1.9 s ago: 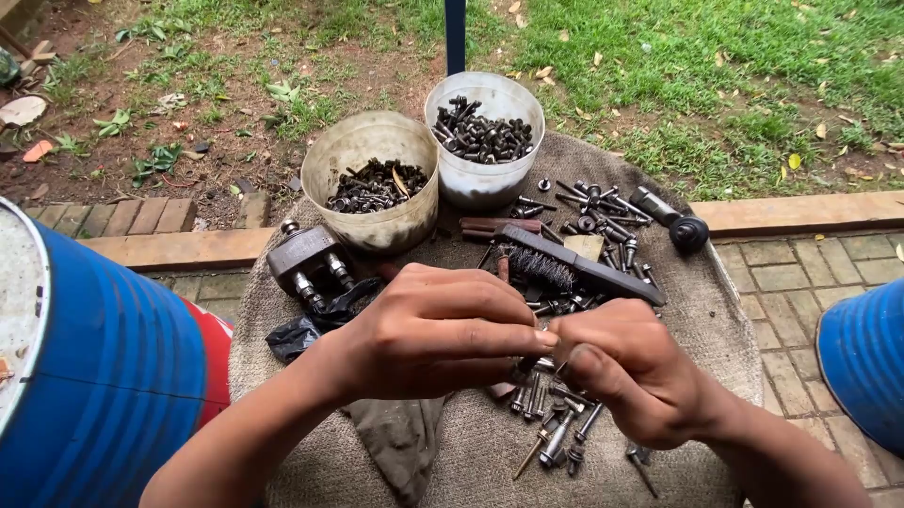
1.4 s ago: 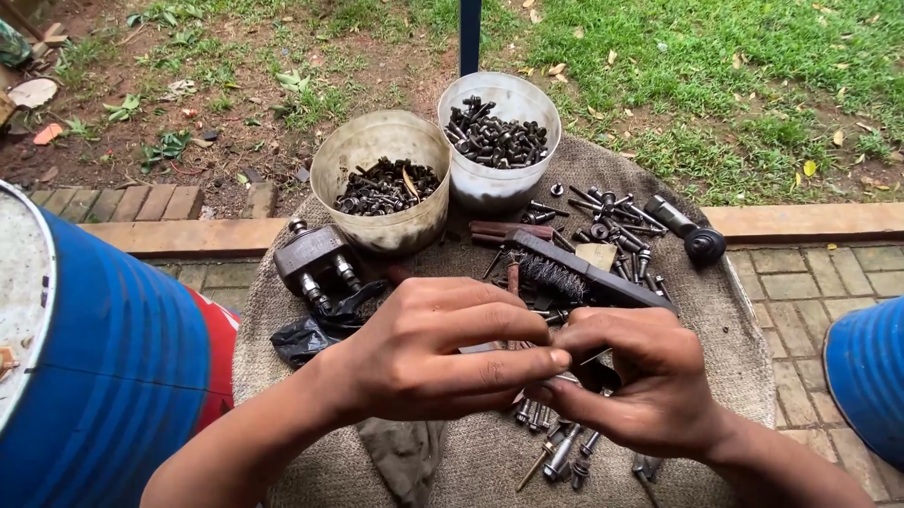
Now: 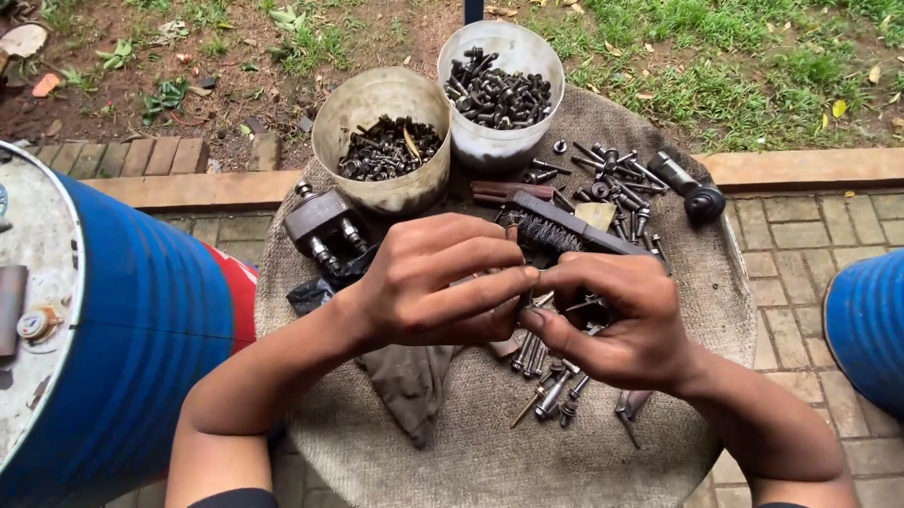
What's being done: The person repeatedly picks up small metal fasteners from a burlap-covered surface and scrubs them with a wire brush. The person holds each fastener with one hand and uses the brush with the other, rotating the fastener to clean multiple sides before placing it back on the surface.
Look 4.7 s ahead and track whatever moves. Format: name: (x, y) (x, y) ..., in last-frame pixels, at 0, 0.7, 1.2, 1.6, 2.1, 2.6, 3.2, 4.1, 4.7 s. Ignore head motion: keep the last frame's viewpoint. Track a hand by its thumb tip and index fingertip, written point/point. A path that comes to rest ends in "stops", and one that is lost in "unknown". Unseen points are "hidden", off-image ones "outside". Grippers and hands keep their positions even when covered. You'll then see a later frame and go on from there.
dark metal bolt: (527, 294) (545, 264) (553, 260) (537, 260) (519, 260) (503, 260) (498, 249) (511, 261) (511, 279)
small grey sandpaper piece: (538, 306) (556, 299) (551, 298) (556, 290) (552, 297) (537, 263) hidden hidden hidden
folded brown sandpaper: (511, 236) (511, 236) (511, 236) (511, 236) (511, 236) (511, 236) (513, 241) (540, 263) (524, 254)
left hand: (517, 307)/(530, 275) (519, 286)/(538, 255) (516, 293)/(536, 265) (515, 295)/(538, 268) (519, 296)/(540, 267) (501, 274)/(517, 236) (502, 258)/(507, 221) (517, 267)/(527, 232) (523, 291)/(521, 256)
right hand: (527, 315)/(530, 293) (570, 306)/(540, 279) (563, 311)/(539, 275) (559, 298)/(547, 268) (558, 312)/(544, 280) (534, 275)/(555, 264) (522, 260)/(519, 247) (533, 288)/(551, 271) (531, 295)/(527, 278)

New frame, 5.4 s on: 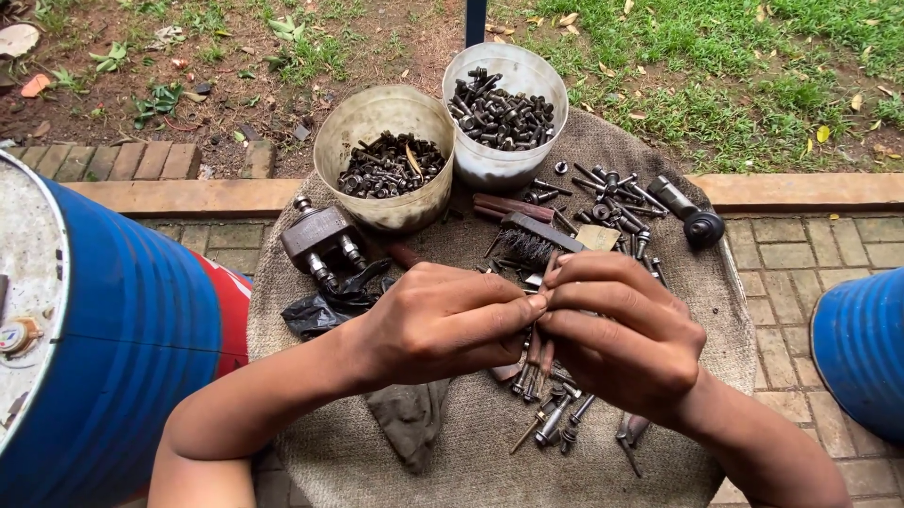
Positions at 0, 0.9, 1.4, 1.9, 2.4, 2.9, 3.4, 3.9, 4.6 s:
dark metal bolt: hidden hidden (531, 308) (529, 301) (524, 274) (530, 310) (533, 321) (530, 310) (529, 311)
folded brown sandpaper: (544, 313) (543, 332) (615, 305) (562, 309) (572, 266) (561, 328) (552, 341) (564, 322) (565, 307)
left hand: (526, 342)/(537, 303) (528, 336)/(538, 300) (541, 319)/(543, 289) (539, 320)/(537, 278) (526, 289)/(523, 250) (532, 325)/(529, 286) (532, 339)/(530, 295) (530, 319)/(530, 285) (527, 317)/(531, 285)
right hand: (549, 336)/(539, 318) (544, 326)/(547, 314) (566, 321)/(581, 303) (538, 323)/(553, 303) (564, 287)/(572, 269) (556, 335)/(556, 316) (566, 354)/(554, 320) (557, 327)/(558, 309) (568, 324)/(565, 295)

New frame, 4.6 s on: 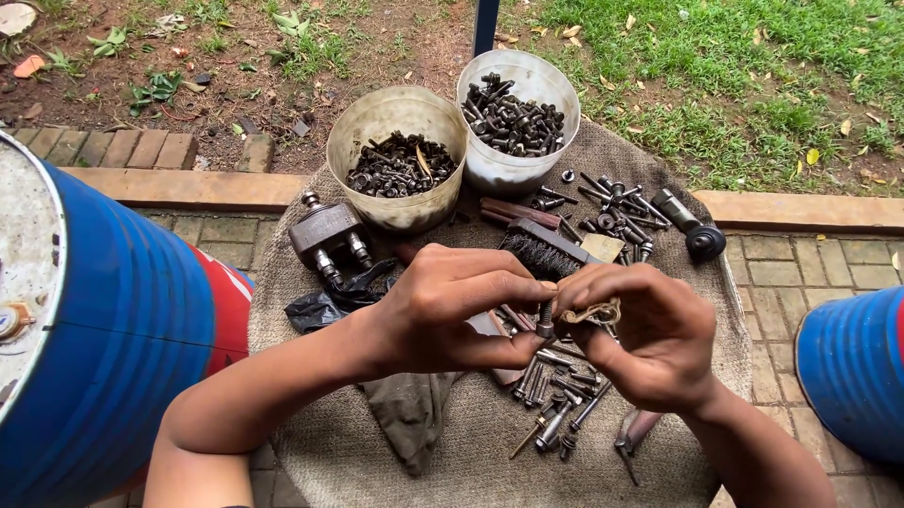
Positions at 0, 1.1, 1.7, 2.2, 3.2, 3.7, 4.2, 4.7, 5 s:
dark metal bolt: (545, 317) (560, 319) (560, 325) (522, 276) (522, 273) hidden hidden hidden hidden
folded brown sandpaper: (590, 315) (589, 327) (580, 333) (595, 249) (504, 240) stops
left hand: (543, 323)/(550, 292) (548, 340)/(574, 295) (551, 337)/(572, 306) (522, 284)/(546, 252) (527, 272)/(547, 248) (526, 276)/(549, 251) (528, 283)/(550, 253) (542, 290)/(558, 264) (535, 288)/(557, 269)
right hand: (582, 331)/(580, 303) (585, 334)/(582, 319) (572, 338)/(581, 326) (581, 268)/(604, 261) (588, 332)/(588, 333) (523, 333)/(535, 327) (528, 318)/(535, 310) (604, 307)/(598, 326) (587, 313)/(589, 322)

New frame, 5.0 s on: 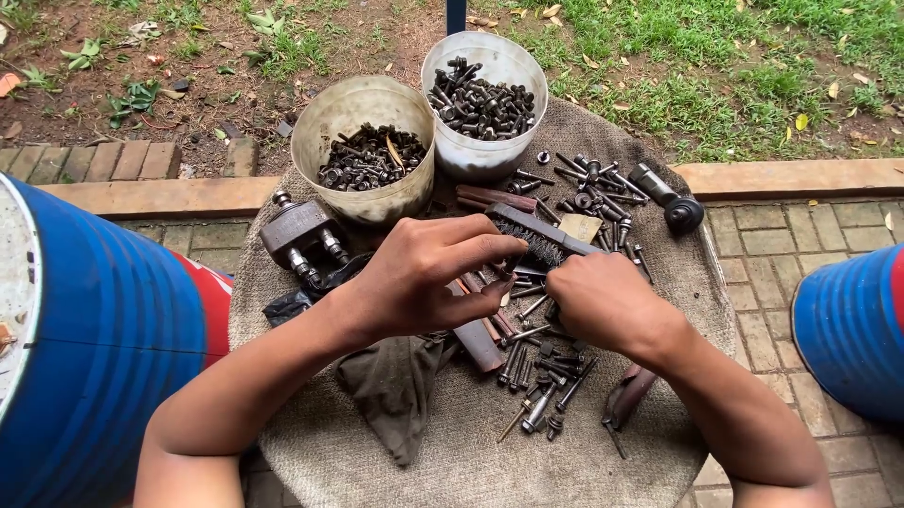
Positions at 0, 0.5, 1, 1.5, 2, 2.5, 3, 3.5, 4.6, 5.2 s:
dark metal bolt: hidden (512, 271) (510, 270) (506, 266) (510, 268) (509, 278) (503, 276) (502, 269) (510, 302) (515, 309)
small grey sandpaper piece: (521, 293) (527, 289) (533, 271) (521, 265) (516, 283) (521, 282) (517, 279) (519, 270) (526, 303) (525, 308)
left hand: (506, 272)/(524, 252) (510, 280)/(524, 253) (514, 287)/(522, 254) (508, 277)/(520, 247) (512, 278)/(521, 246) (509, 283)/(524, 266) (498, 274)/(518, 265) (501, 276)/(512, 254) (511, 318)/(515, 277) (506, 320)/(513, 289)
right hand: (569, 294)/(572, 303) (529, 293)/(536, 284) (532, 274)/(529, 272) (524, 285)/(529, 272) (521, 285)/(524, 282) (519, 295)/(526, 288) (531, 285)/(533, 263) (530, 278)/(531, 269) (532, 316)/(526, 297) (531, 332)/(531, 305)

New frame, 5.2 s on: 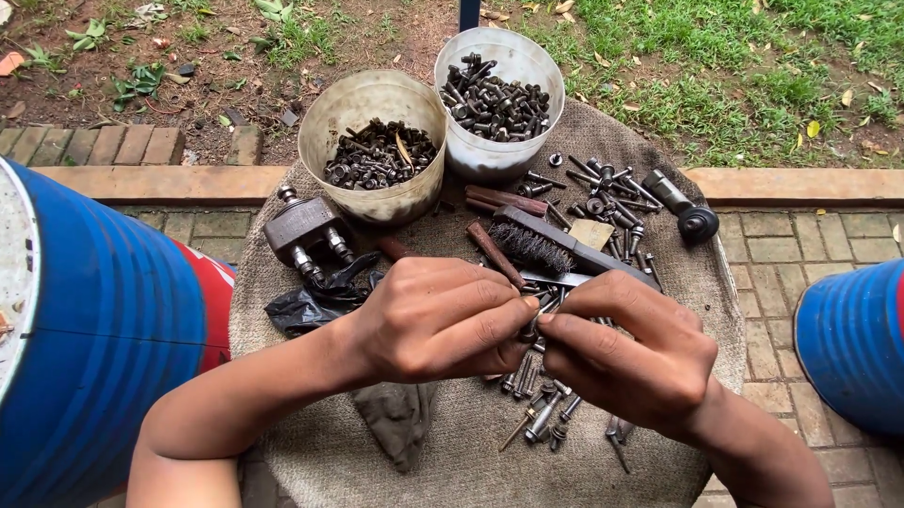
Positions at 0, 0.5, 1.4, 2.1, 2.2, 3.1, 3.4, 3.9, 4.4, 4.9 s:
small grey sandpaper piece: (540, 322) (532, 327) (528, 318) (550, 305) (544, 309) (544, 305) (543, 318) (542, 313) (546, 319) (548, 320)
left hand: (520, 335)/(529, 303) (524, 336)/(529, 301) (521, 300)/(503, 310) (529, 322)/(523, 304) (527, 320)/(527, 301) (520, 319)/(539, 295) (525, 316)/(534, 298) (527, 324)/(532, 298) (530, 322)/(533, 302) (531, 314)/(536, 296)
right hand: (545, 348)/(545, 319) (534, 348)/(541, 327) (512, 335)/(534, 320) (550, 330)/(550, 270) (549, 321)/(557, 314) (540, 305)/(553, 297) (544, 303)/(560, 300) (540, 311)/(562, 310) (549, 315)/(564, 316) (547, 304)/(564, 301)

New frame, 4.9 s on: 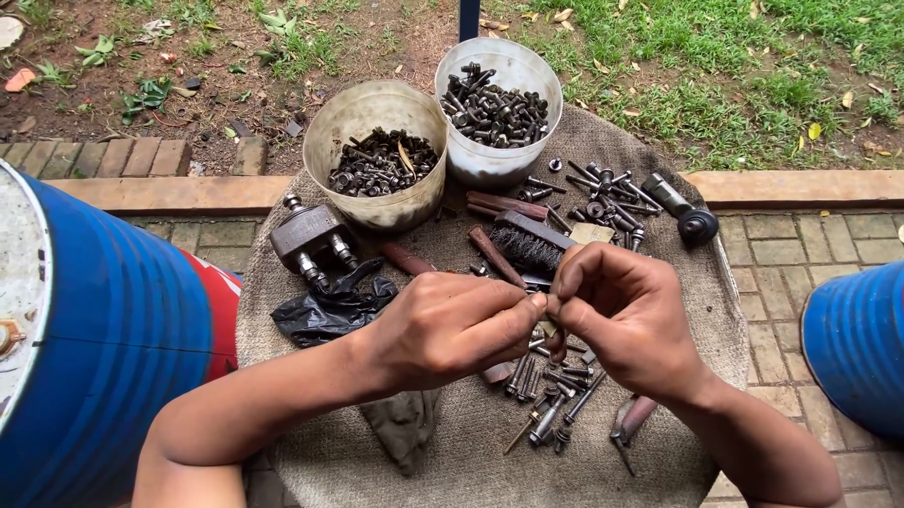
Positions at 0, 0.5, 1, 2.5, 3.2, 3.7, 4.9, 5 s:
small grey sandpaper piece: (547, 322) (547, 321) (544, 316) (539, 314) (545, 322) (539, 313) (575, 284) (569, 294)
left hand: (529, 316)/(534, 298) (528, 329)/(543, 300) (528, 332)/(534, 297) (522, 302)/(523, 286) (535, 330)/(539, 291) (527, 334)/(531, 295) (534, 374)/(540, 345) (533, 398)/(542, 361)
right hand: (545, 307)/(562, 303) (543, 309)/(561, 309) (540, 314)/(558, 315) (532, 306)/(555, 307) (555, 355)/(556, 337) (545, 348)/(545, 325) (570, 312)/(582, 297) (568, 314)/(580, 305)

